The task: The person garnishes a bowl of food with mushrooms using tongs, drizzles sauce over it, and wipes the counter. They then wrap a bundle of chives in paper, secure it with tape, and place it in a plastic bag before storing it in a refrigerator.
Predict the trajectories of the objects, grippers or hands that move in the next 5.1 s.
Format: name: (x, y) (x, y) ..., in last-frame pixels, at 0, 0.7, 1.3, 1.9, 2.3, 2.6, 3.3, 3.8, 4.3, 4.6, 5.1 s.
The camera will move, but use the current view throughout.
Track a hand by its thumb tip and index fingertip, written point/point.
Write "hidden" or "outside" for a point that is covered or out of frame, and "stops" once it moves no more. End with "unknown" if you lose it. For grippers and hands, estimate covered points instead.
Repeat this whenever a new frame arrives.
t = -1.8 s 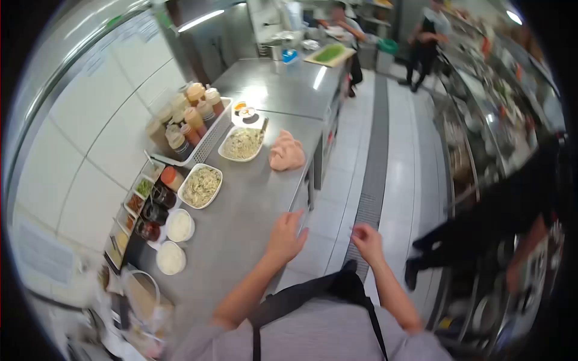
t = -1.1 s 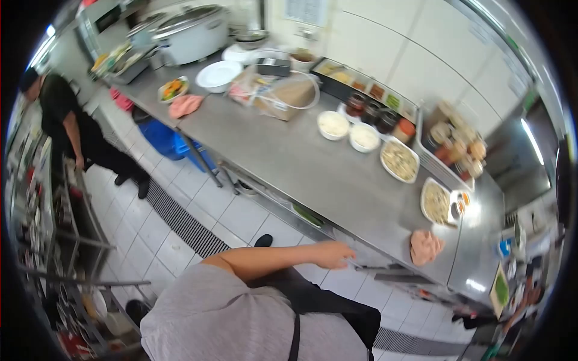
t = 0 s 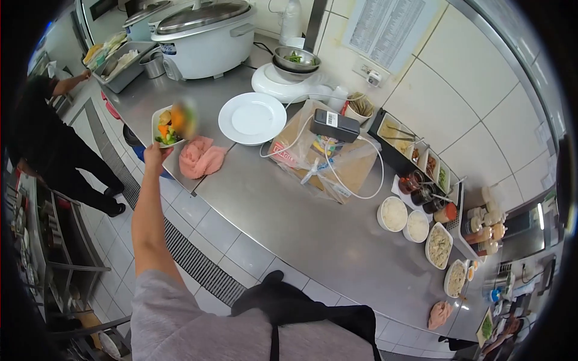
white square bowl of vegetables and tofu: (172, 125) (348, 243) (413, 283) stops
metal tongs: (399, 135) (399, 135) (399, 135) (404, 127) (418, 174) (426, 217) (425, 310) (430, 318) outside (430, 317) (429, 293)
left hand: (158, 139)/(164, 139) (303, 232)/(309, 232) (391, 285)/(392, 277) (290, 321)/(295, 319) (299, 292)/(306, 294) (348, 281)/(355, 284) (385, 282)/(388, 277) stops
right hand: (348, 330)/(349, 324) (375, 334)/(370, 333) (457, 195)/(461, 187) (409, 137)/(414, 126) (435, 161)/(440, 164) (446, 283)/(450, 281) (424, 319)/(429, 318) (429, 329)/(435, 329) outside (428, 328)/(436, 323) (429, 303)/(438, 298)

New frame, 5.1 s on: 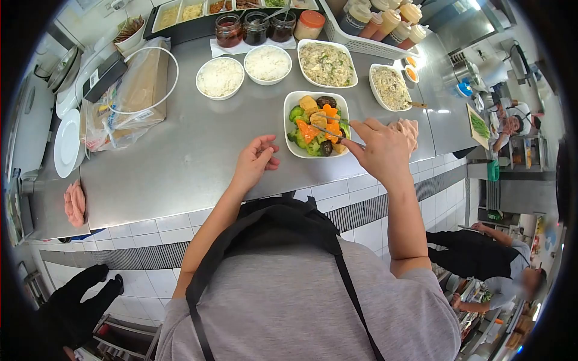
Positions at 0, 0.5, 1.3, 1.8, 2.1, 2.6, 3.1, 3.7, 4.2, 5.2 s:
metal tongs: (336, 128) (336, 128) (355, 136) (332, 125) (351, 145) (358, 123) (363, 105) (351, 92) (347, 127) (355, 130)
dark mushroom cap: (326, 102) (326, 102) (326, 102) (326, 102) (326, 102) (326, 102) (326, 102) (326, 93) (318, 122) (313, 121)
dark mushroom cap: (326, 147) (326, 147) (326, 147) (326, 147) (326, 147) (326, 147) (326, 147) (326, 147) (326, 147) (334, 122)
fried tofu cube: (318, 120) (317, 120) (296, 141) stops
right hand: (346, 143)/(357, 127) (343, 140)/(355, 130) (348, 146)/(355, 133) (347, 142)/(351, 126) (353, 152)/(359, 136) (358, 113)/(362, 101) (371, 116)/(372, 104) (360, 106)/(361, 94) (364, 144)/(366, 129) (368, 139)/(370, 143)

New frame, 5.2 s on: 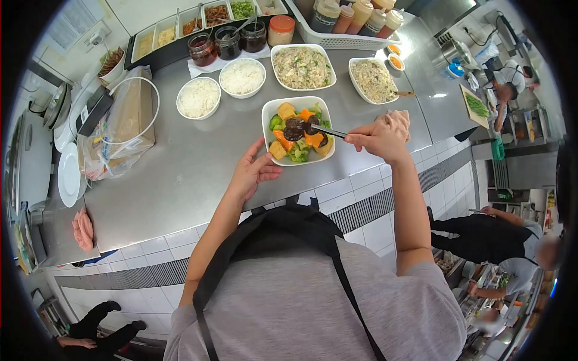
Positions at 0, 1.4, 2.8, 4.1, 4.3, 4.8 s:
metal tongs: (331, 132) (356, 136) (343, 79) hidden hidden hidden
dark mushroom cap: (323, 140) (330, 133) (310, 141) stops
right hand: (348, 138)/(352, 142) (364, 148)/(368, 144) (352, 101)/(363, 80) (415, 58)/(413, 59) (428, 130)/(427, 132) (386, 123)/(387, 120)

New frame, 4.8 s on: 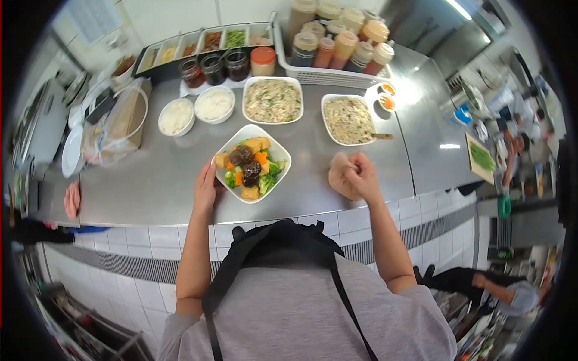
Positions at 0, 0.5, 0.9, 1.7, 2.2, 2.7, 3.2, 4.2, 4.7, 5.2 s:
beige cloth: (343, 176) (304, 168) (295, 172) (297, 178) (296, 177) (308, 170) (307, 172) (303, 175) (300, 183) (315, 165)
left hand: (214, 166)/(217, 156) (219, 145)/(226, 142) (220, 146)/(227, 141) (218, 146)/(226, 141) (218, 146)/(225, 141) (219, 147)/(225, 142) (214, 174)/(219, 166) (229, 194)/(224, 187) (214, 194)/(217, 188) (218, 161)/(225, 159)
right hand: (348, 165)/(350, 162) (271, 140)/(267, 136) (290, 165)/(284, 160) (285, 168)/(282, 169) (285, 163)/(281, 163) (288, 186)/(285, 179) (287, 189)/(284, 185) (283, 181)/(280, 178) (291, 189)/(289, 184) (294, 174)/(290, 169)

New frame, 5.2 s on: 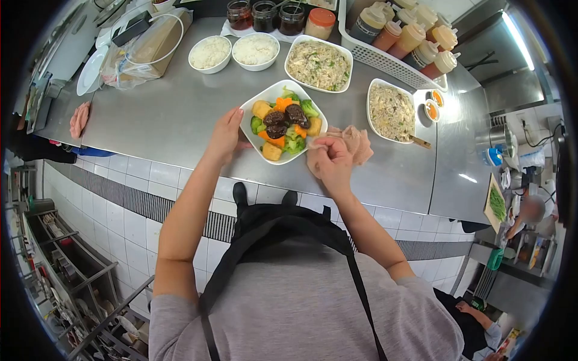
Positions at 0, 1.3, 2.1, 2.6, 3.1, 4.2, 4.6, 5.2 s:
white square bowl of vegetables and tofu: (283, 122) (282, 119) (282, 119) (282, 119) (286, 121) (304, 123) stops
beige cloth: (345, 146) (141, 161) (103, 111) stops
pink cloth: (79, 120) (79, 120) (75, 128) (195, 180) (327, 165) (234, 159) (209, 122) (258, 150)
squeeze bottle of brown sauce: (439, 66) (439, 66) (439, 66) (439, 66) (439, 66) (439, 66) (439, 66) (453, 65)
left hand: (242, 110)/(250, 109) (133, 148)/(137, 139) (68, 128)/(75, 125) (187, 135)/(199, 133) (250, 117)/(262, 104) (235, 163)/(254, 145) (217, 106)/(218, 81) (262, 102)/(257, 85)
right hand: (319, 148)/(317, 142) (164, 182)/(152, 167) (176, 169)/(171, 156) (219, 183)/(224, 180) (340, 105)/(345, 109) (235, 170)/(243, 156) (420, 81)/(442, 83) (450, 60)/(461, 55)

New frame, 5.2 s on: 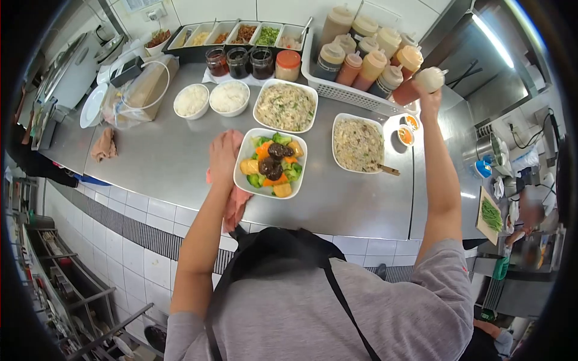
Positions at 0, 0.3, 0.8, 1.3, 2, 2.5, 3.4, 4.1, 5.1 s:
pink cloth: (233, 190) (239, 189) (241, 190) (242, 192) (236, 197) (187, 180) (178, 169) stops
squeeze bottle of brown sauce: (417, 86) (419, 117) (348, 159) (344, 194) (422, 85) (410, 90) stops
left hand: (235, 146)/(230, 131) (235, 149)/(227, 134) (233, 150)/(225, 136) (234, 150)/(228, 136) (226, 154)/(229, 156) (163, 146)/(160, 145) (242, 175)/(247, 164) (241, 180)/(243, 170) (242, 182)/(243, 171)
right hand: (414, 81)/(426, 73) (414, 110)/(418, 92) (331, 168)/(322, 146) (327, 208)/(328, 171) (416, 77)/(433, 74) (422, 100)/(429, 93) (402, 193)/(399, 193) (378, 199)/(379, 198) (373, 198)/(376, 198)

